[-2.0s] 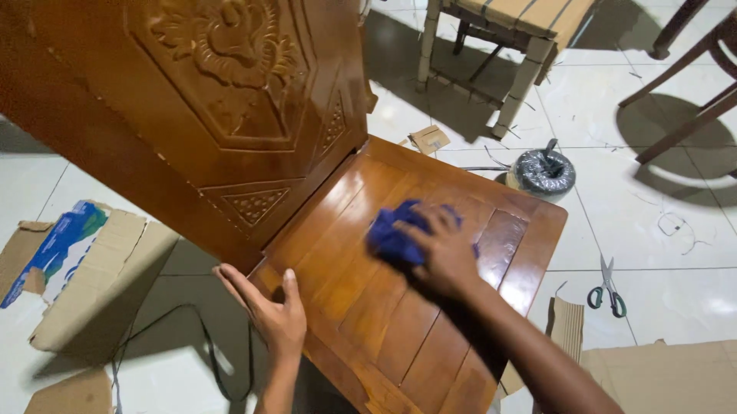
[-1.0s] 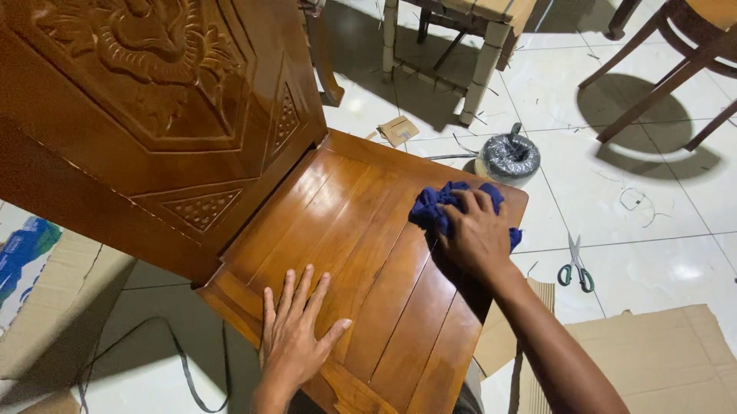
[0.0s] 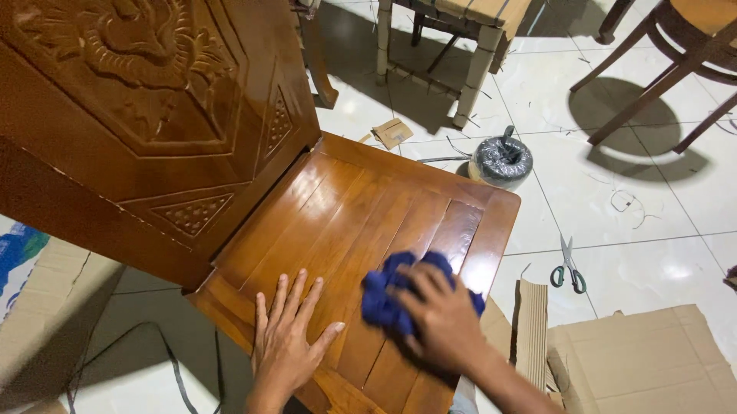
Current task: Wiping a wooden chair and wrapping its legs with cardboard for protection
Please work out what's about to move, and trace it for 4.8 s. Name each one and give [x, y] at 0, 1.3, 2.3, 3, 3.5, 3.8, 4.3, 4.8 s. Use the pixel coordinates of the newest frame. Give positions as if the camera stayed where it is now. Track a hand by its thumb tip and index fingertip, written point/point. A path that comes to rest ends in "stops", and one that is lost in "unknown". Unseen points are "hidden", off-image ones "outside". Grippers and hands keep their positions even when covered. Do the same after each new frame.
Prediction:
blue cloth: [405, 293] [487, 193] [403, 305] [384, 378] [385, 368] [407, 303] [455, 212] [459, 198]
left hand: [339, 324]/[319, 280] [339, 325]/[319, 282] [337, 327]/[319, 286] [320, 328]/[304, 292] [313, 341]/[300, 301] [310, 341]/[298, 300] [313, 334]/[301, 295] [311, 309]/[298, 281]
right hand: [391, 322]/[391, 286] [461, 204]/[480, 178] [405, 335]/[380, 295] outside/[364, 375] [363, 403]/[373, 359] [392, 324]/[398, 292] [443, 234]/[449, 198] [436, 223]/[446, 183]

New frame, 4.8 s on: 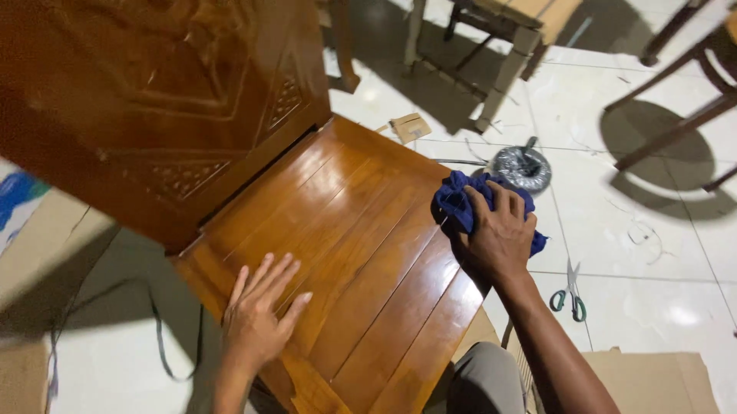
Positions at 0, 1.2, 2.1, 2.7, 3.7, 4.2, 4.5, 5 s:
blue cloth: [478, 205] [333, 274] [264, 326] [297, 401] outside outside [481, 399] outside
left hand: [307, 297]/[298, 266] outside/[278, 399] outside/[274, 403] outside/[297, 404] outside/[358, 407] outside outside/[437, 399] outside
right hand: [450, 228]/[467, 187] [321, 278]/[307, 232] [272, 332]/[254, 292] [325, 413]/[278, 385] outside outside/[420, 413] [459, 410]/[463, 376] outside/[471, 413]

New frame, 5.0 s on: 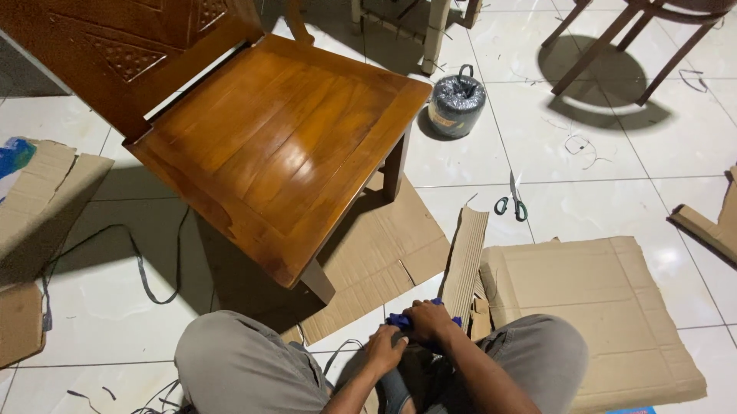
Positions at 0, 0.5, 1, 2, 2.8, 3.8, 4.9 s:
blue cloth: [417, 315] [417, 317] [419, 343] [439, 347] [418, 337] [383, 327] [383, 327]
corrugated cardboard strip: [463, 262] [463, 262] [463, 262] [463, 262] [452, 262] [319, 303] [306, 284]
left hand: [404, 341]/[398, 331] [403, 340]/[398, 329] [407, 339]/[404, 327] [415, 331]/[411, 326] [408, 337]/[405, 329] [340, 306]/[324, 294] [300, 283]/[307, 263]
right hand: [409, 332]/[409, 319] [411, 339]/[410, 322] [412, 335]/[413, 323] [506, 330]/[512, 332] [441, 317]/[447, 321] [345, 291]/[342, 309] [305, 270]/[313, 254]

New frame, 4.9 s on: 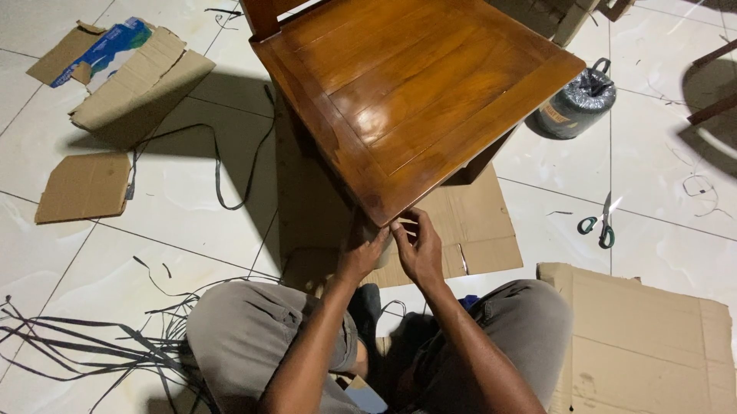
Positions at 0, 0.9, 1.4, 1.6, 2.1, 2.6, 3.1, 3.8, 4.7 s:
corrugated cardboard strip: [381, 239] [376, 238] [374, 237] [374, 237] [370, 236] [357, 228] stops
left hand: [368, 237]/[381, 220] [369, 244]/[367, 255] [378, 246]/[374, 248] [375, 247]/[369, 247] [370, 260]/[365, 257] [343, 264]/[334, 245] [292, 297]/[281, 283] [245, 334]/[227, 333] [183, 313]/[176, 316]
right hand: [393, 225]/[402, 212] [377, 231]/[393, 210] [374, 238]/[395, 216] [375, 238]/[396, 217] [372, 255]/[399, 225] [361, 288]/[372, 282] [307, 306]/[315, 294] [282, 334]/[292, 324] [282, 329]/[287, 320]

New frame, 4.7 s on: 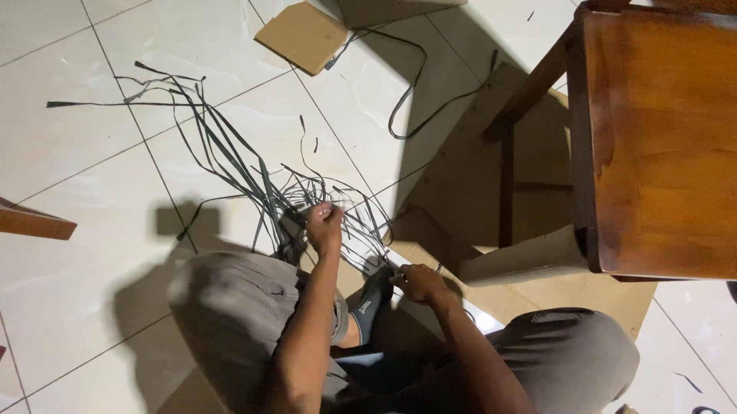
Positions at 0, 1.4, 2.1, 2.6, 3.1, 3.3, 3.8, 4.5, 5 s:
corrugated cardboard strip: [521, 259] [525, 262] [528, 266] [544, 271] [564, 276] [568, 272] [552, 275] [592, 283] [617, 289]
short black plastic string: [335, 210] [505, 286] [588, 297] [612, 297] [553, 280] [551, 276] [537, 267] [542, 261] [550, 265]
left hand: [342, 212]/[333, 209] [497, 293]/[496, 264] [538, 282]/[538, 282] [555, 277]/[564, 281] [556, 264]/[561, 246] [566, 272]/[564, 241] [529, 268]/[529, 245] [529, 258]/[529, 239] [534, 258]/[535, 255]
right hand: [397, 284]/[400, 278] [530, 296]/[527, 300] [631, 330]/[619, 332] [680, 321]/[672, 314] [568, 279]/[589, 269] [561, 270]/[585, 263] [554, 267]/[579, 257] [556, 272]/[582, 259] [563, 278]/[595, 263]

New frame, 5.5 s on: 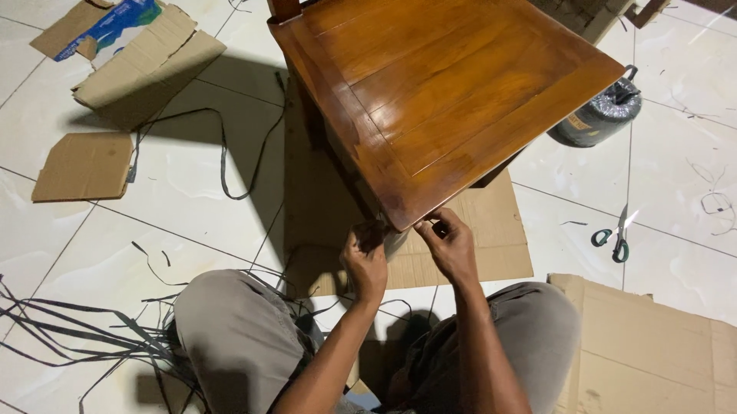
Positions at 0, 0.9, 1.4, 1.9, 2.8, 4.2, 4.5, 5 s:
short black plastic string: [398, 231] [389, 236] [384, 242] [382, 245] [386, 239] [387, 234] stops
left hand: [381, 236]/[375, 230] [387, 238]/[377, 245] [383, 244]/[369, 260] [383, 246]/[382, 254] [385, 249]/[387, 246] [388, 238]/[382, 238] [378, 242]/[373, 236] [385, 236]/[380, 229]
right hand: [414, 224]/[418, 218] [393, 242]/[389, 240] [387, 250]/[381, 247] [379, 263]/[378, 265] [393, 232]/[394, 239] [388, 242]/[386, 239] [389, 236]/[390, 237] [391, 234]/[392, 236]

